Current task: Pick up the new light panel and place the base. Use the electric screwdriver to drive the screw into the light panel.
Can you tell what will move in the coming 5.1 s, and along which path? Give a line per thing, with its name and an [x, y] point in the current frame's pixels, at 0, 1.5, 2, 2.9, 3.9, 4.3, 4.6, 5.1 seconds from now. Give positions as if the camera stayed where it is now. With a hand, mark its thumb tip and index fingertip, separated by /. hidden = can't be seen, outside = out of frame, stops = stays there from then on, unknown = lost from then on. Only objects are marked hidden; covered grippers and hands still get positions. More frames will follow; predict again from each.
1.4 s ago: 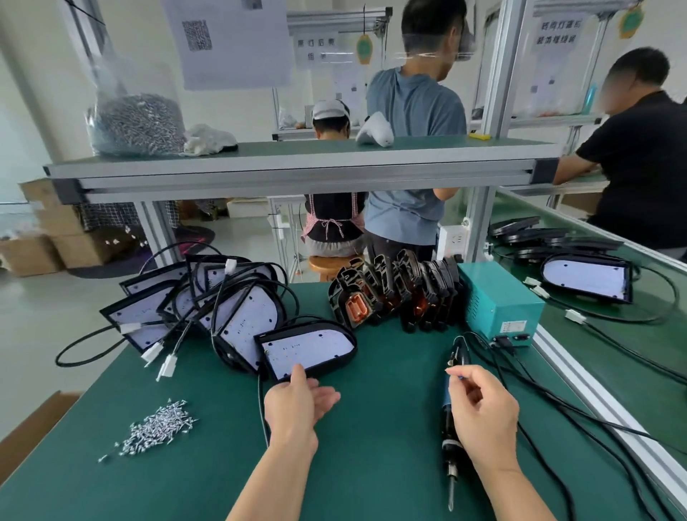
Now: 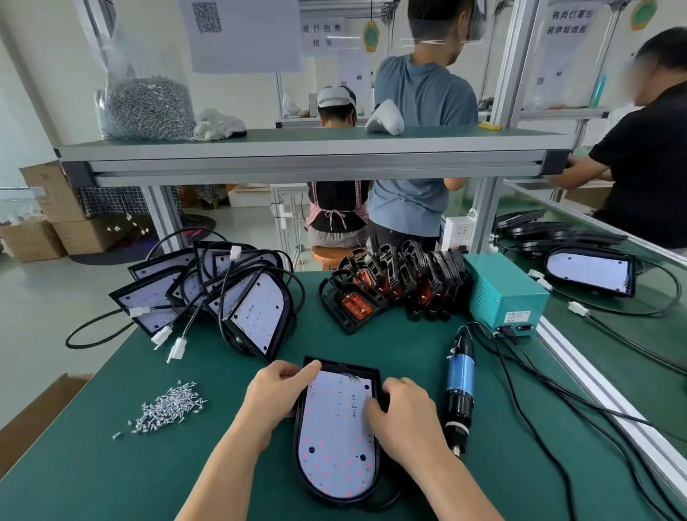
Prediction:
light panel with black rim and cable: [337, 432] [332, 422] [333, 422] [335, 431] [352, 428] stops
black base frame with orange strips: [352, 303] [343, 308] [350, 302] [334, 412] [356, 410] stops
blue and black electric screwdriver: [459, 389] [459, 389] [459, 389] [459, 389] [459, 389] [453, 385] [461, 385] [453, 373]
left hand: [317, 362]/[306, 373] [312, 399]/[295, 408] [316, 389]/[305, 406] [316, 377]/[312, 404] [200, 394]/[206, 392] [197, 387]/[202, 385] [256, 365]/[270, 361] [286, 362]/[289, 368]
right hand: [371, 394]/[390, 409] [382, 321]/[364, 306] [385, 267]/[369, 260] [345, 364]/[337, 353] [415, 358]/[427, 346] [438, 380]/[477, 378] [444, 379]/[461, 387] [452, 337]/[424, 346]

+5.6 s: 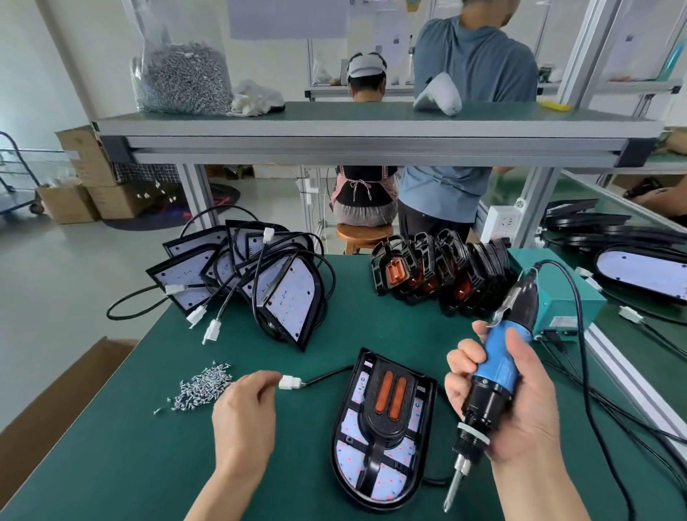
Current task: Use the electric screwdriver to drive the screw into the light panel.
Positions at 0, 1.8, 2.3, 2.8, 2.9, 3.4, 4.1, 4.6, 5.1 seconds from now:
light panel with black rim and cable: [384, 430] [384, 430] [384, 430] [381, 430] [381, 431] [381, 449] stops
black base frame with orange strips: [388, 411] [388, 411] [388, 411] [385, 415] [386, 417] [381, 431] stops
blue and black electric screwdriver: [497, 371] hidden hidden [529, 287] [517, 285] [470, 297] [463, 298] [451, 305] [481, 305]
small silver screw: hidden [385, 388] [394, 389] [427, 366] [430, 374] [414, 392] [413, 393] hidden hidden
left hand: [267, 388]/[281, 377] [392, 403]/[387, 382] [410, 410]/[403, 382] [394, 382]/[360, 340] [400, 390]/[363, 342] [389, 402]/[348, 367] [388, 401]/[348, 365] [389, 401]/[348, 364] [391, 394]/[343, 358]

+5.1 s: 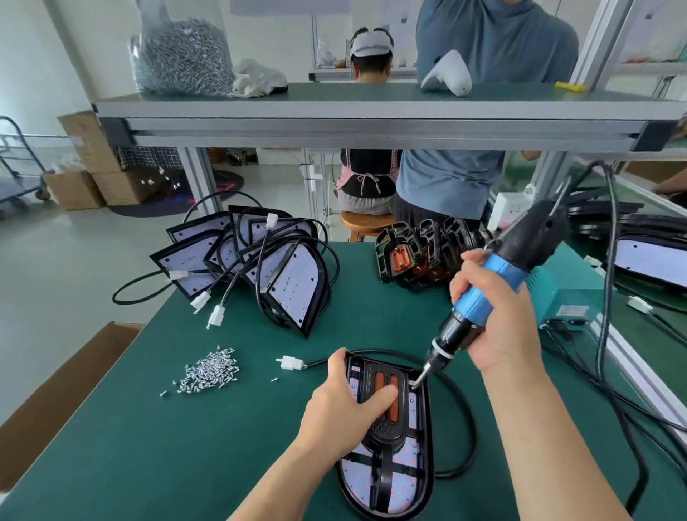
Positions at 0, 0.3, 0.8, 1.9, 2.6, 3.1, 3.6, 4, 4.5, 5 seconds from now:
blue and black electric screwdriver: [486, 292] [526, 333] [524, 323] [509, 319] [527, 334] [512, 351] [488, 358] [474, 360] [456, 364] [501, 347]
small silver screw: [275, 379] hidden hidden [385, 406] [395, 415] [426, 460] [419, 476] hidden hidden hidden
left hand: [392, 381]/[345, 345] [266, 376]/[265, 367] [286, 379]/[290, 380] [382, 411]/[382, 389] [385, 419]/[396, 399] [377, 406]/[335, 372] [392, 416]/[351, 401] [390, 415]/[354, 399] [390, 416]/[354, 393] [392, 416]/[354, 399]
right hand: [458, 268]/[470, 261] [527, 287]/[514, 298] [528, 277]/[517, 282] [512, 272]/[506, 283] [530, 285]/[529, 301] [495, 307]/[504, 322] [464, 327]/[470, 338] [438, 337]/[444, 337] [416, 355]/[430, 363] [469, 311]/[474, 305]

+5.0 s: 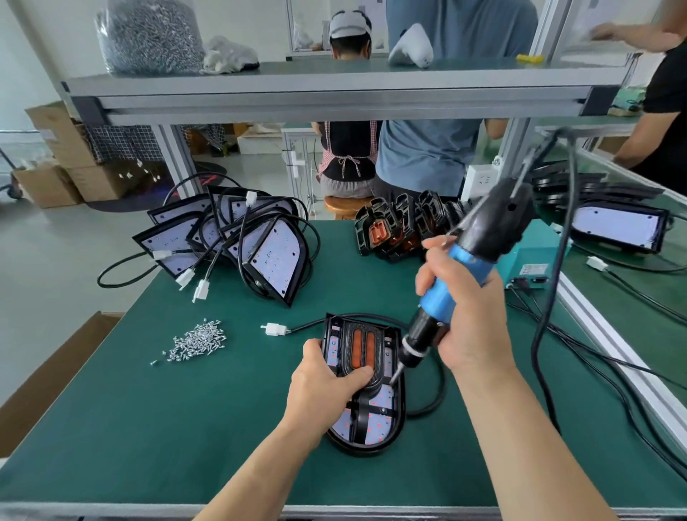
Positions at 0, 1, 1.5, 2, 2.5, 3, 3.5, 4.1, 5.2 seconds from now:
blue and black electric screwdriver: [454, 284] [494, 330] [481, 296] [469, 268] [471, 272] [466, 262] [401, 287] [376, 290] [429, 271]
small silver screw: hidden hidden [333, 338] [355, 351] [359, 353] [351, 349] hidden hidden hidden
left hand: [369, 365]/[336, 354] [216, 344]/[218, 343] [326, 349]/[333, 339] [356, 361]/[357, 349] [360, 361]/[360, 350] [339, 357]/[329, 326] [354, 349]/[326, 359] [344, 353]/[325, 361] [355, 350]/[340, 357]
right hand: [426, 254]/[431, 250] [516, 299]/[483, 305] [482, 254]/[480, 266] [471, 223]/[465, 237] [474, 226]/[470, 240] [465, 218]/[464, 228] [379, 257]/[385, 267] [345, 269]/[354, 266] [407, 244]/[411, 240]

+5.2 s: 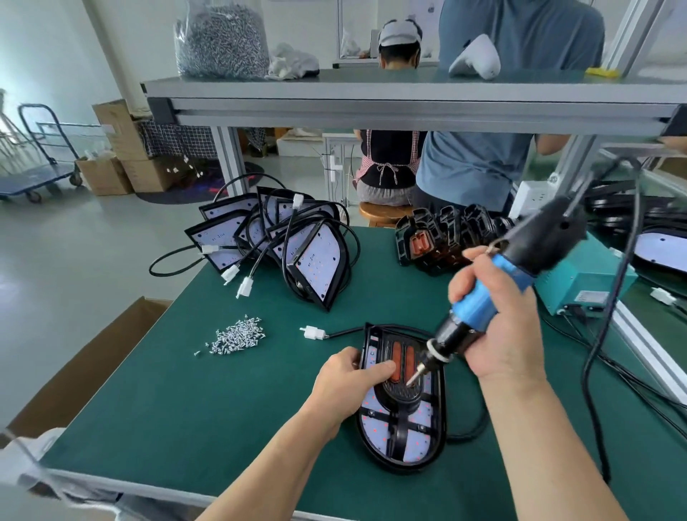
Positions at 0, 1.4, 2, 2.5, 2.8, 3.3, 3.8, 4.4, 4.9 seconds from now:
blue and black electric screwdriver: [491, 292] [539, 353] [523, 283] [523, 284] [521, 287] [516, 292] [488, 263] [448, 254] [435, 248]
small silver screw: hidden hidden [394, 347] [394, 350] [392, 353] [389, 347] [384, 332] [382, 336] [380, 336]
left hand: [396, 364]/[378, 369] [231, 331]/[238, 329] [395, 361]/[396, 352] [397, 364]/[396, 353] [396, 366]/[396, 358] [387, 354]/[392, 347] [394, 351]/[355, 333] [403, 360]/[377, 346] [403, 356]/[377, 344]
right hand: [469, 262]/[472, 257] [561, 314]/[546, 321] [525, 239]/[523, 251] [523, 238]/[521, 248] [520, 241]/[520, 249] [512, 251]/[511, 262] [483, 227]/[487, 235] [436, 226]/[445, 237] [416, 225]/[425, 234]

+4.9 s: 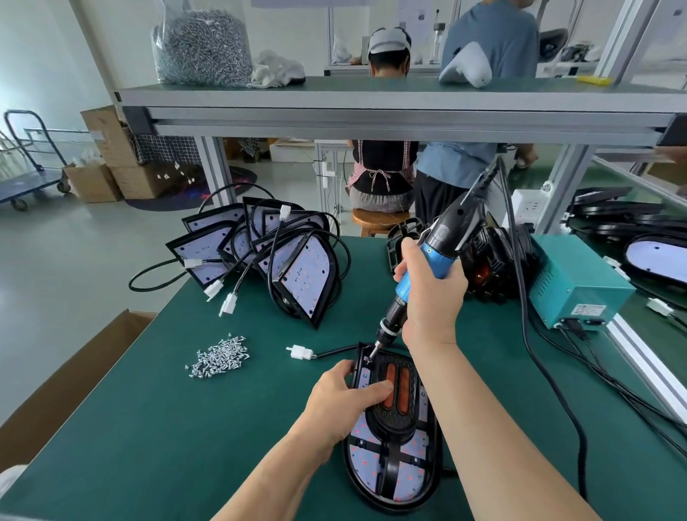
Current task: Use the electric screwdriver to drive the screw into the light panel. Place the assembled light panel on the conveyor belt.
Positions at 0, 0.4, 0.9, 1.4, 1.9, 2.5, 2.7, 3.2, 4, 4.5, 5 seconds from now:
light panel with black rim and cable: [393, 426] [393, 427] [392, 426] [390, 420] [391, 413] [388, 411] [397, 417] [398, 398] [489, 380] [608, 351] outside
black base frame with orange strips: [395, 408] [395, 409] [395, 408] [392, 402] [392, 394] [389, 394] [399, 399] [399, 381] [487, 357] [613, 333] outside
blue and black electric screwdriver: [426, 269] [411, 274] [401, 278] [484, 269] [513, 349] [506, 361] [512, 364] [549, 374] stops
left hand: [395, 381]/[368, 364] [393, 383]/[367, 368] [391, 387]/[380, 379] [388, 381]/[380, 375] [385, 364]/[375, 368] [377, 353]/[339, 372] [396, 367]/[347, 375] [390, 354]/[389, 346] [470, 326]/[469, 333] [445, 327]/[454, 344] [415, 374]/[423, 378]
right hand: [406, 241]/[416, 250] [381, 258]/[395, 264] [369, 257]/[376, 252] [461, 225]/[468, 238] [485, 314]/[496, 330] [485, 353]/[513, 346] [476, 380]/[518, 347] [472, 376]/[477, 358] [546, 374]/[473, 347] [619, 386]/outside outside

